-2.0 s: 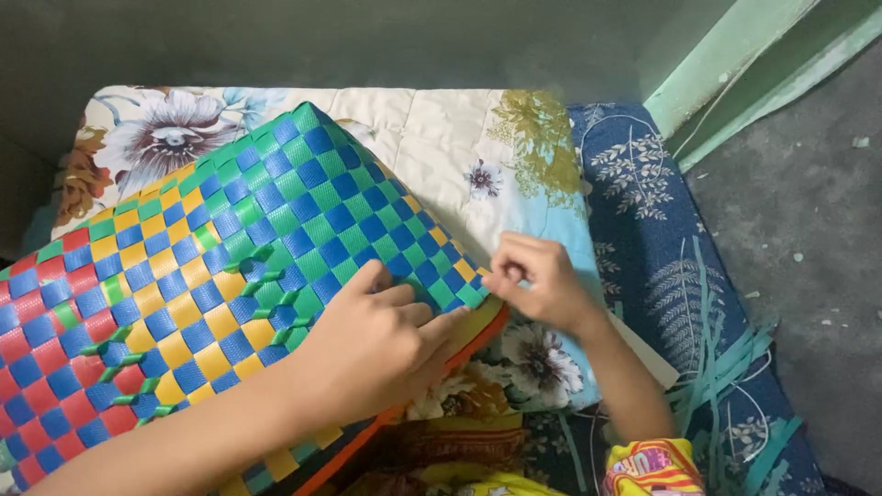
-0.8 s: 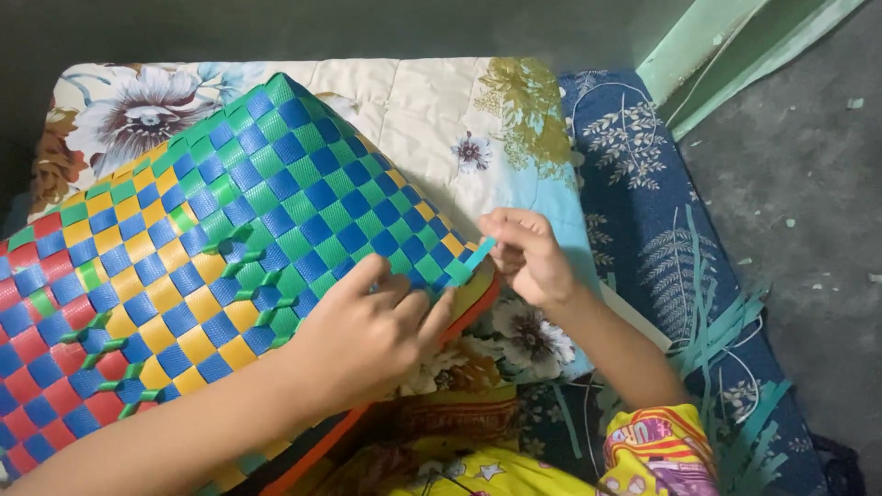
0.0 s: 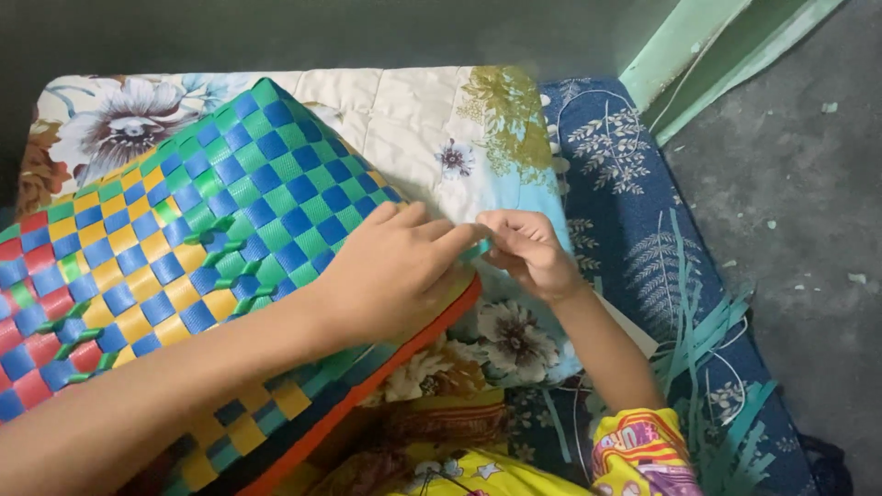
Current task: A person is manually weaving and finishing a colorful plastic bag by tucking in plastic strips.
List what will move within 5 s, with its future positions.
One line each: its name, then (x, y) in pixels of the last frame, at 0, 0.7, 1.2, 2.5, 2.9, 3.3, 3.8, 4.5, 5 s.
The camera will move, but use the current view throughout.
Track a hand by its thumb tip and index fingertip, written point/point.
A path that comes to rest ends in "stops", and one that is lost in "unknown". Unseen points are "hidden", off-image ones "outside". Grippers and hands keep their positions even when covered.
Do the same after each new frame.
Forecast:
colorful woven plastic bag: (200, 276) (223, 263) (239, 263) (221, 258) (214, 260) (208, 270) (207, 271) (208, 273) (214, 274)
teal plastic rim strip: (477, 249) hidden hidden (459, 245) hidden hidden hidden hidden hidden
left hand: (460, 266)/(474, 229) (465, 262)/(471, 243) (462, 256)/(462, 258) (461, 246)/(458, 207) (454, 258)/(471, 216) (449, 253)/(471, 201) (458, 261)/(453, 251) (453, 271)/(442, 267) (454, 269)/(442, 269)
right hand: (495, 228)/(503, 250) (480, 223)/(484, 251) (481, 224)/(479, 246) (466, 235)/(467, 237) (473, 243)/(459, 236) (471, 238)/(464, 204) (465, 236)/(466, 202) (460, 235)/(463, 207) (458, 234)/(462, 207)

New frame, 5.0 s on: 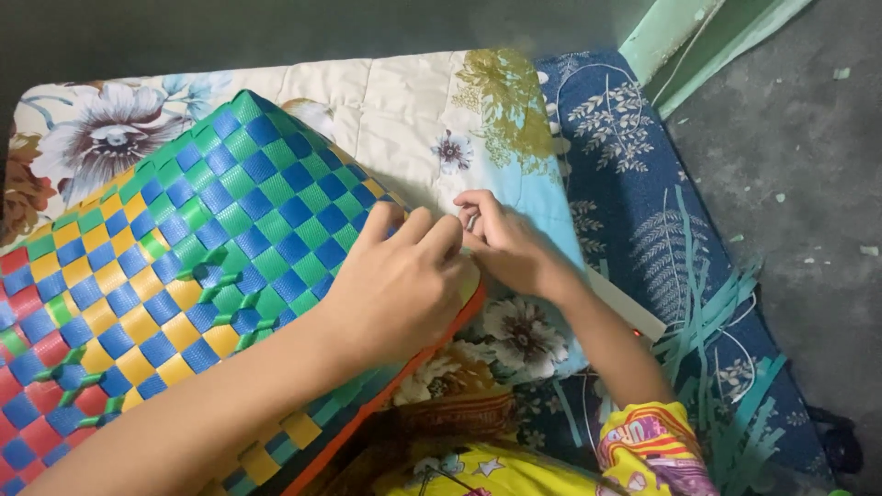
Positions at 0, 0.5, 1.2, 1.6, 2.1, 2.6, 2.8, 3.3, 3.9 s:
colorful woven plastic bag: (200, 289) (170, 311) (194, 426) (234, 491) outside outside outside outside outside
left hand: (456, 272)/(444, 272) (444, 286)/(437, 258) outside outside outside outside outside outside outside
right hand: (459, 232)/(462, 202) (489, 235)/(487, 217) outside/(395, 450) (426, 423)/(446, 373) (459, 385)/(456, 362) outside/(405, 492) outside outside outside

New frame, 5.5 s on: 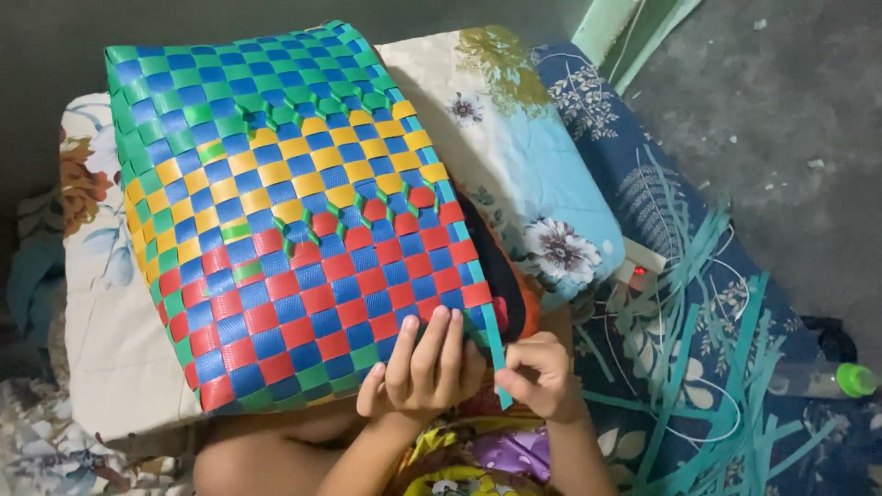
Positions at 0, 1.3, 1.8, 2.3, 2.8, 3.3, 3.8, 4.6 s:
colorful woven plastic bag: (296, 220) (306, 249) stops
teal plastic rim strip: (496, 351) (500, 317) stops
long teal plastic strip: hidden hidden (713, 294) (713, 294) (713, 294) (700, 276) (685, 276) (589, 403)
left hand: (467, 340)/(454, 307) (409, 356)/(384, 333) (381, 418)/(365, 400) (359, 467)/(364, 440) (422, 436)/(432, 420) (474, 432)/(476, 422) (559, 471)/(554, 460) outside/(536, 472)
right hand: (500, 378)/(506, 391) outside (659, 366)/(654, 359) (641, 355)/(643, 341) (662, 407)/(668, 390) (692, 343)/(705, 339) (692, 341)/(692, 343) outside

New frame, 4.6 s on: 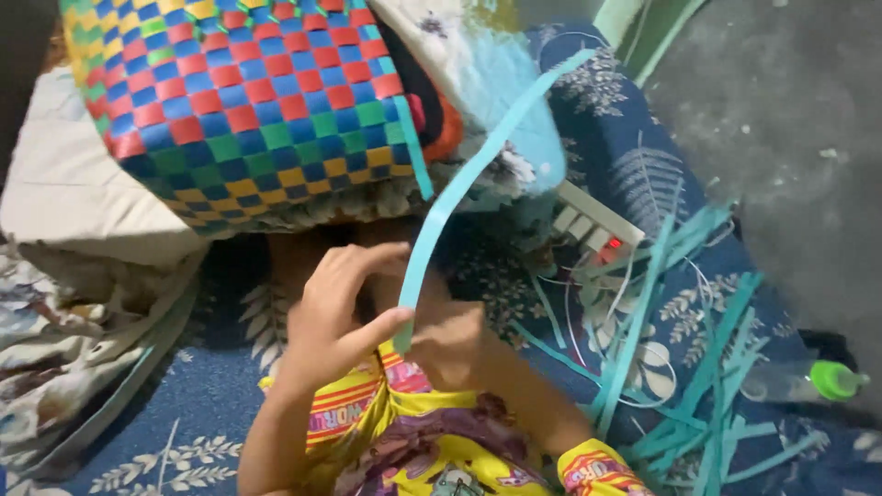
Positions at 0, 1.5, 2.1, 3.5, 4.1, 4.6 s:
colorful woven plastic bag: (241, 90) (241, 90) (241, 90) (237, 61) (240, 66) (251, 60)
long teal plastic strip: (462, 179) (404, 186) (375, 164) (371, 174) (397, 213) (396, 251)
left hand: (413, 319)/(404, 249) (407, 199)/(403, 198) (373, 200)/(388, 211) (345, 149)/(354, 108) (357, 147)/(326, 108) (345, 142)/(327, 101)
right hand: (406, 350)/(415, 363) (442, 250)/(436, 244) (419, 211)/(428, 195) (443, 201)/(435, 189) (402, 215)/(404, 190) (436, 196)/(429, 200)

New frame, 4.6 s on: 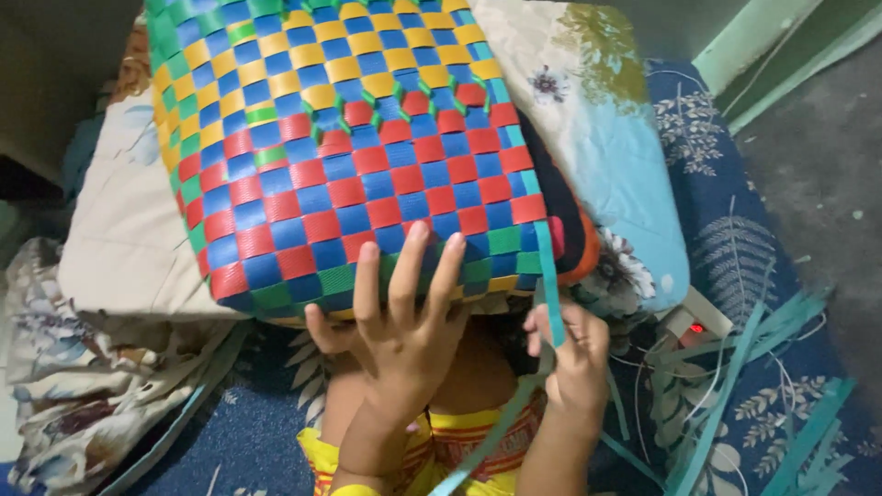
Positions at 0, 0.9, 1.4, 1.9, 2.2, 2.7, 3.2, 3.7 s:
colorful woven plastic bag: (351, 145) (346, 141) (349, 146) (338, 134) (337, 132) (339, 134) (329, 139) (329, 139)
long teal plastic strip: (513, 411) (453, 405) (470, 404) (483, 376) (494, 385) (504, 386) (498, 395) hidden
left hand: (458, 262)/(456, 235) (460, 268)/(451, 232) (466, 266)/(454, 233) (460, 274)/(450, 231) (468, 267)/(450, 230) (475, 296)/(457, 244) (472, 427)/(504, 361) (504, 357)/(502, 300)
right hand: (546, 319)/(535, 319) (527, 312)/(515, 303) (511, 310)/(497, 310) (514, 311)/(502, 296) (508, 322)/(504, 317) (520, 325)/(507, 316) (515, 332)/(512, 328) (517, 381)/(522, 383)

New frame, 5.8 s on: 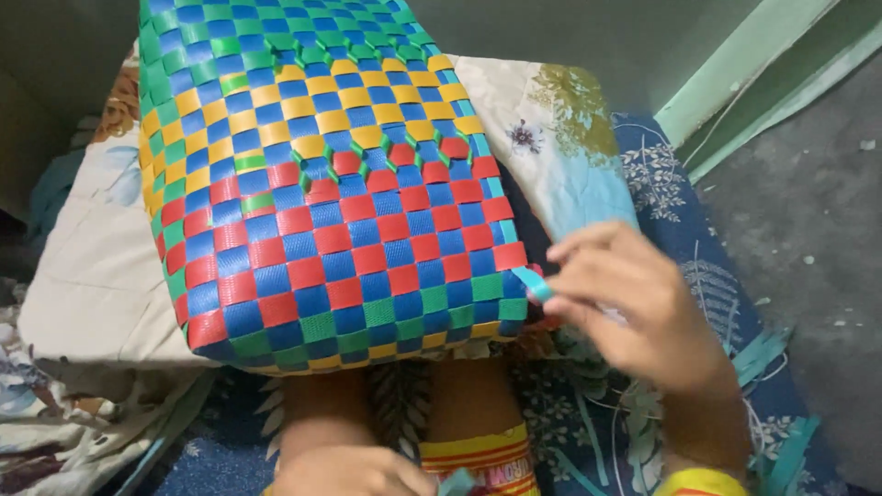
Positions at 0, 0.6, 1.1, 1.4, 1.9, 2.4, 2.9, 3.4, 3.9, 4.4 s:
teal plastic rim strip: (532, 282) (555, 287) (561, 267) (545, 288) (543, 287) (546, 290) (542, 297) (542, 297) (521, 343) (520, 349)
long teal plastic strip: (456, 484) (435, 473) (419, 465) (420, 455) (422, 438) (420, 443) (435, 447) (447, 454) (426, 474) (423, 489)
left hand: outside outside (446, 443)/(490, 420) (459, 428)/(491, 415) (454, 412)/(487, 403) (457, 418)/(498, 397) (453, 424)/(500, 412) (453, 424)/(510, 404) (477, 390)/(495, 374) (489, 394)/(483, 389)
right hand: (549, 311)/(549, 295) (530, 299)/(540, 291) (536, 268)/(562, 276) (532, 300)/(540, 292) (545, 309)/(554, 299) (541, 312)/(547, 309) (573, 363)/(679, 387) (679, 479)/(646, 468) (519, 361)/(523, 388) (519, 376)/(517, 385)

